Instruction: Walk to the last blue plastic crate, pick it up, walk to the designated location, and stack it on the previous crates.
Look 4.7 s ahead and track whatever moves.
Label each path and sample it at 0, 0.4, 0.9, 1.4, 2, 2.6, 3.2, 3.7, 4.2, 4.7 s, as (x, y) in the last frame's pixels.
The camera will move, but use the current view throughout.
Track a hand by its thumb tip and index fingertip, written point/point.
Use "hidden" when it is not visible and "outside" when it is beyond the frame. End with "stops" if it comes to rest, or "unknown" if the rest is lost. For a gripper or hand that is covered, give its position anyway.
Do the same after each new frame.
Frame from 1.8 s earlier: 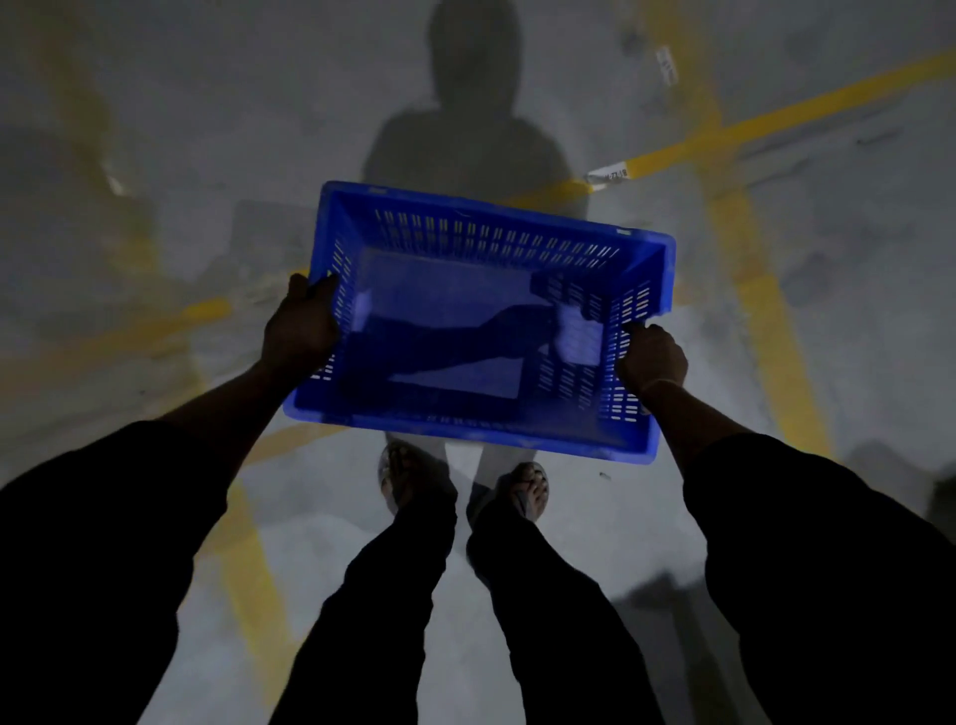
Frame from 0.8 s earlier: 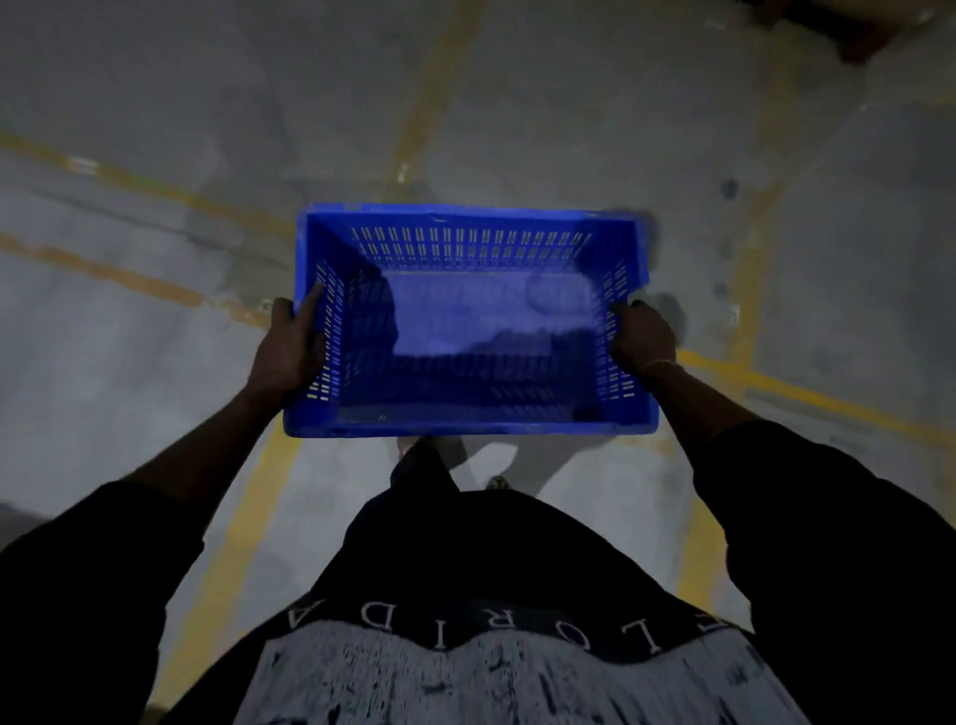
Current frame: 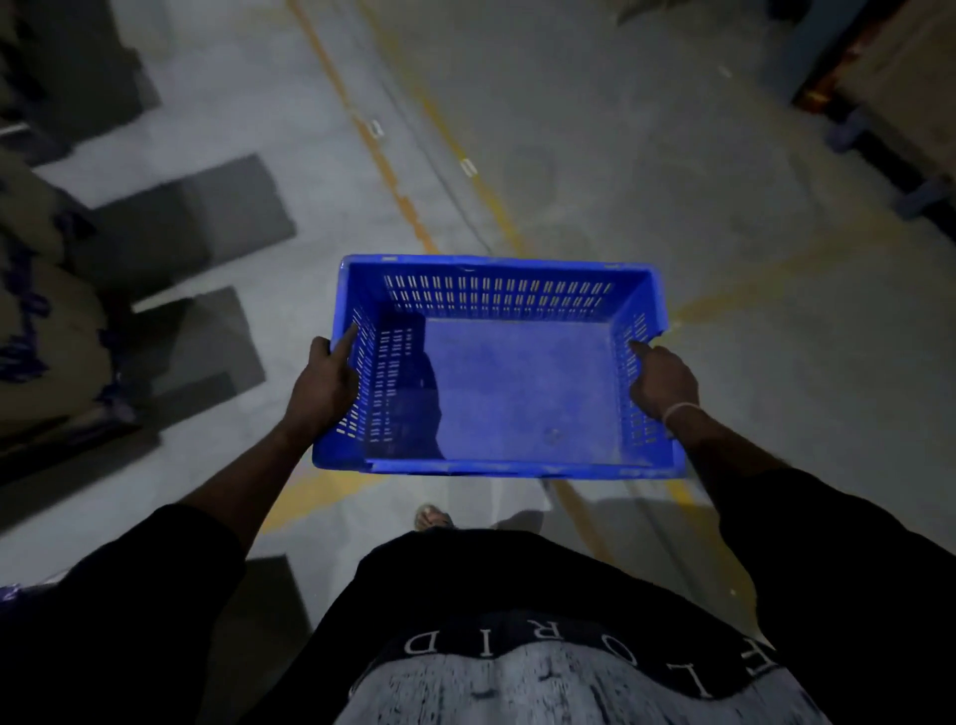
blue perforated plastic crate: (502, 371) (419, 271) (364, 135) (295, 40) outside outside outside outside outside outside
left hand: (357, 370)/(351, 324) (285, 285)/(262, 239) (250, 153)/(218, 110) (188, 69)/(165, 32) outside outside outside outside outside outside
right hand: (639, 384)/(636, 344) (546, 262)/(541, 229) (469, 117)/(463, 96) (388, 16)/(379, 0) outside outside outside outside outside outside

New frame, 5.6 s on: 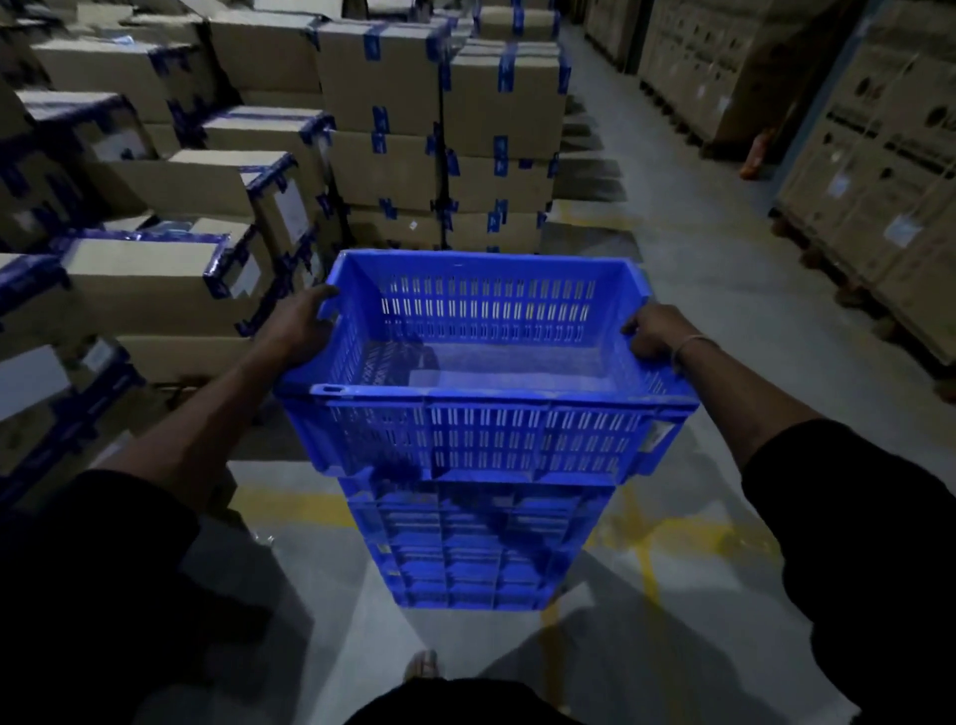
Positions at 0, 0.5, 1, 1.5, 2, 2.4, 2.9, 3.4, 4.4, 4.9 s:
blue perforated plastic crate: (487, 369) (484, 331) (490, 343) (479, 341) (486, 338) (483, 339) (485, 341) (483, 345) (454, 335) (467, 346)
left hand: (334, 321)/(334, 292) (345, 288)/(345, 259) (365, 327)/(340, 273) (490, 338)/(476, 324) (566, 381)/(517, 370) (568, 377)/(518, 369) (570, 380)/(518, 370) (462, 383)/(428, 355) (299, 305)/(326, 315) (344, 325)/(334, 306)
right hand: (638, 345)/(629, 332) (620, 315)/(614, 304) (613, 326)/(617, 297) (580, 317)/(598, 305) (681, 296)/(675, 295) (674, 363)/(639, 364) (690, 313)/(669, 325) (554, 339)/(576, 356) (387, 342)/(428, 375) (400, 341)/(440, 344)

